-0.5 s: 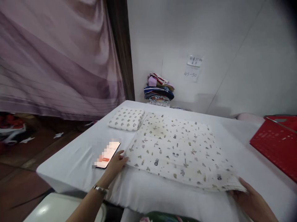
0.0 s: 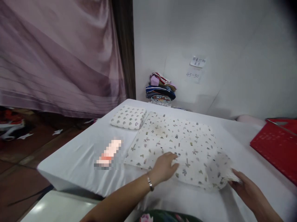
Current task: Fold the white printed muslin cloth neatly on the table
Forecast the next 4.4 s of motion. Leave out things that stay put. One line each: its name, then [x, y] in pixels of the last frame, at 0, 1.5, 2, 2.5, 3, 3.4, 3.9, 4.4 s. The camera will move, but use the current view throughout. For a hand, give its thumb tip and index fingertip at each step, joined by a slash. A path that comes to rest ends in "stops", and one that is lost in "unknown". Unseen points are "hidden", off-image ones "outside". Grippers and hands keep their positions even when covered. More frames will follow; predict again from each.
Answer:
white printed muslin cloth: [175, 146] [173, 145] [174, 147] [179, 144] [160, 142] [160, 150] [158, 147] [157, 140]
left hand: [178, 164]/[178, 158] [227, 181]/[227, 177] [229, 189]/[227, 183] [219, 172]/[219, 171] [147, 154]/[146, 149] [135, 157]/[135, 153] [128, 158]/[126, 156] [132, 151]/[129, 153]
right hand: [231, 169]/[226, 168] [211, 134]/[211, 137] [208, 128]/[210, 130] [207, 120]/[208, 119] unknown

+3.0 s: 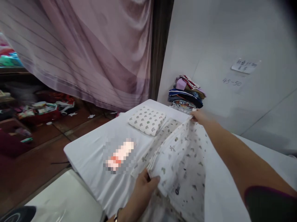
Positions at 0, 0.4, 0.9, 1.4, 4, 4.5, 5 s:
white printed muslin cloth: [179, 163] [172, 165] [171, 162] [174, 157] [205, 168] [216, 160] [222, 164]
left hand: [160, 177]/[160, 168] [146, 171]/[146, 164] [138, 169]/[136, 165] [143, 161]/[140, 161] unknown

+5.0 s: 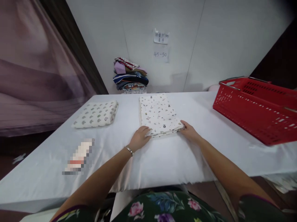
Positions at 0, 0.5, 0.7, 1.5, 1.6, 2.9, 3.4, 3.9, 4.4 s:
left hand: [149, 136]/[151, 131] [148, 132]/[150, 131] [148, 133]/[151, 131] [148, 138]/[151, 133] [147, 139]/[149, 134] [145, 137]/[145, 138] [146, 135]/[145, 137] [146, 132]/[144, 132] [146, 141]/[146, 140]

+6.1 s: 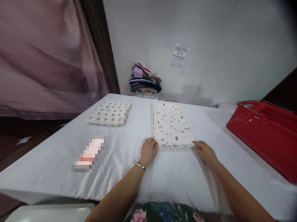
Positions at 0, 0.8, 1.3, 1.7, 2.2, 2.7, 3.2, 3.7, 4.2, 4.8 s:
white printed muslin cloth: [170, 125] [167, 121] [168, 120] [167, 120] [167, 120] [166, 120] [166, 121] [167, 123] [168, 125] [171, 125]
left hand: [156, 143]/[158, 146] [155, 144]/[157, 147] [156, 144]/[157, 146] [156, 144]/[157, 147] [156, 144]/[157, 146] [156, 145]/[157, 146] [156, 144]/[157, 147] [155, 145]/[157, 146] [155, 142]/[156, 144] [156, 139]/[153, 138]
right hand: [197, 147]/[192, 142] [153, 121]/[156, 121] [158, 120]/[157, 117] [155, 121]/[156, 122] [153, 121]/[155, 119] [150, 121]/[153, 120] [155, 121]/[152, 119] [155, 126]/[153, 124] [192, 135]/[194, 133] [190, 138]/[193, 134]

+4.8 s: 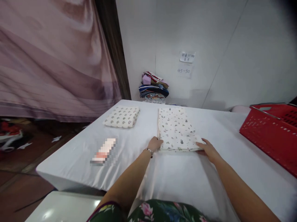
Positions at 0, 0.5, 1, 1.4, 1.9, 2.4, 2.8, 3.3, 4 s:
white printed muslin cloth: [176, 128] [187, 140] stops
left hand: [161, 141]/[159, 140] [190, 174]/[183, 168] [175, 154]/[175, 157] [176, 152]/[176, 157] [178, 153]/[177, 156] [175, 151]/[174, 154] [171, 143]/[171, 144] [168, 138]/[168, 140] [163, 128]/[162, 128]
right hand: [196, 142]/[200, 138] [219, 153]/[221, 147] [179, 155]/[181, 155] [181, 155]/[180, 154] [182, 153]/[181, 152] [178, 157]/[177, 156] [178, 158]/[177, 156] stops

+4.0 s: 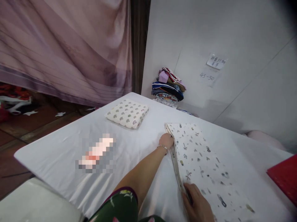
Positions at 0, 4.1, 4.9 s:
white printed muslin cloth: [202, 170] [199, 164] [202, 173]
left hand: [172, 139]/[170, 138] [163, 171]/[160, 161] [158, 173]/[161, 165]
right hand: [184, 193]/[182, 186] [202, 140]/[201, 139] [165, 175]/[163, 176]

